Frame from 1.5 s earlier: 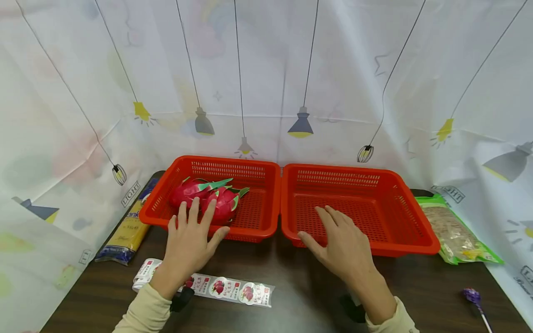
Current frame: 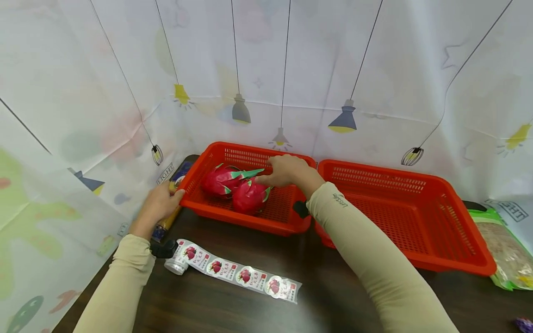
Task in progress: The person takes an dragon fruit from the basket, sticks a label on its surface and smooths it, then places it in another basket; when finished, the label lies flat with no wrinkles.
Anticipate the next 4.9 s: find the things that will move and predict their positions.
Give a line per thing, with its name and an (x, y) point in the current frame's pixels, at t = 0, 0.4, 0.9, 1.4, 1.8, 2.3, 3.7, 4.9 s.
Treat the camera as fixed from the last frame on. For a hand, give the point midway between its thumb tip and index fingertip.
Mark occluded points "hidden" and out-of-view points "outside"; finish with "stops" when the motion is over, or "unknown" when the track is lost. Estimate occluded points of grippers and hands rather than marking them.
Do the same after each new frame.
pink dragon fruit: (249, 197) (250, 198) (250, 200) (248, 204) (250, 205) (262, 207) (323, 227) (351, 314)
right hand: (271, 174) (266, 180) (258, 186) (252, 192) (255, 190) (262, 191) (327, 217) (352, 302)

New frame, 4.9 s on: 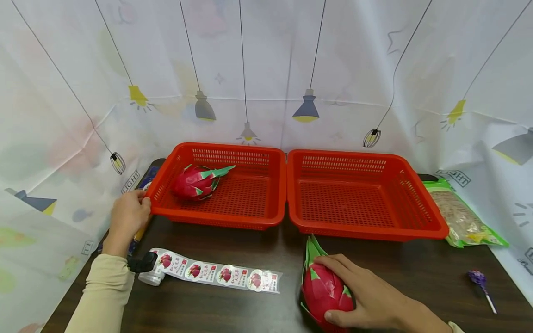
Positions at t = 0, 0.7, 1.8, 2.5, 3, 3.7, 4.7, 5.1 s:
pink dragon fruit: (326, 293) (326, 286) (331, 283) (332, 282) (333, 288) stops
roll strip of fruit labels: (210, 272) (210, 272) (190, 267) (188, 263) (239, 278) (236, 279) (237, 279) (223, 283)
dragon fruit sticker label: (262, 280) (262, 280) (262, 280) (264, 272) (286, 276) (281, 278) (282, 280) (309, 275)
dragon fruit sticker label: (232, 276) (232, 276) (232, 276) (239, 271) (259, 276) (255, 278) (256, 279) (238, 284)
left hand: (161, 194) (160, 193) (248, 266) (250, 261) (271, 262) (277, 264) (276, 268) (260, 274)
right hand: (325, 282) (325, 270) (330, 271) (332, 267) (303, 266) (291, 267) (292, 274) (323, 265)

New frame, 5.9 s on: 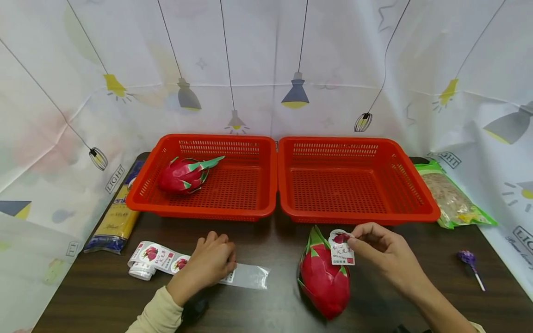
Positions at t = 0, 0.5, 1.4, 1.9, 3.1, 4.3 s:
pink dragon fruit: (325, 280) (324, 284) (326, 286) (327, 275) (340, 275) (460, 267)
roll strip of fruit labels: (182, 265) (201, 268) stops
dragon fruit sticker label: (341, 247) (319, 264) (318, 271) (319, 269) (319, 270) (331, 249)
left hand: (245, 261) (316, 265) (324, 271) (322, 265) (339, 268) (362, 245)
right hand: (356, 238) (336, 254) (326, 249) (344, 231) (431, 190) (431, 192)

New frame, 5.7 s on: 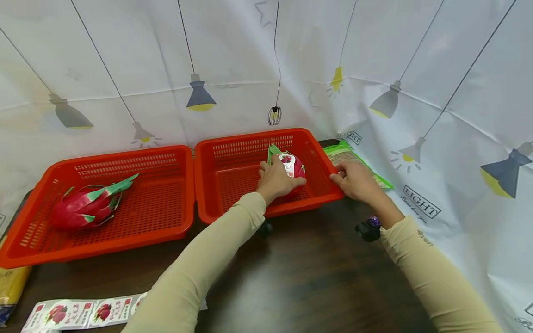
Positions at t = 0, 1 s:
pink dragon fruit: (290, 169) (301, 176)
dragon fruit sticker label: (287, 165) (300, 171)
left hand: (299, 169) (309, 175)

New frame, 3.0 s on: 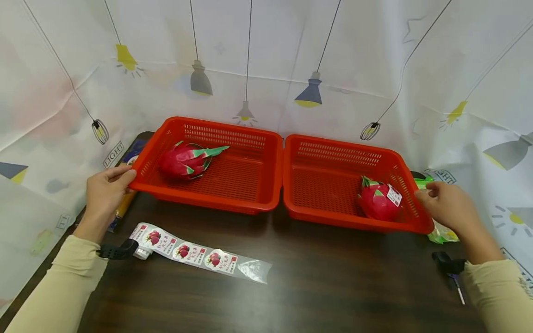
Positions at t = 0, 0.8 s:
right hand: (422, 189) (199, 153)

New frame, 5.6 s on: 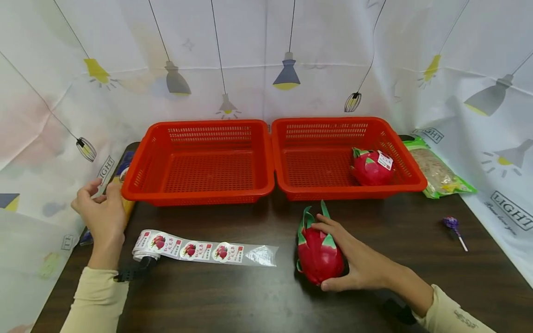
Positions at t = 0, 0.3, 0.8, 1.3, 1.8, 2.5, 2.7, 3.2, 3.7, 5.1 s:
pink dragon fruit: (320, 253) (317, 253) (316, 254) (315, 254) (300, 262) stops
roll strip of fruit labels: (205, 251) (205, 251) (206, 255) (206, 254) (210, 249) (222, 241) (223, 242) (216, 250) (218, 250) (198, 244)
dragon fruit sticker label: (227, 253) (227, 253) (226, 256) (226, 254) (229, 246) (242, 239) (243, 240) (236, 248) (237, 248) (321, 208)
right hand: (323, 249) (323, 248) (320, 247) (321, 248) (326, 233) (254, 226) (254, 230) (249, 239) (249, 239) (338, 206)

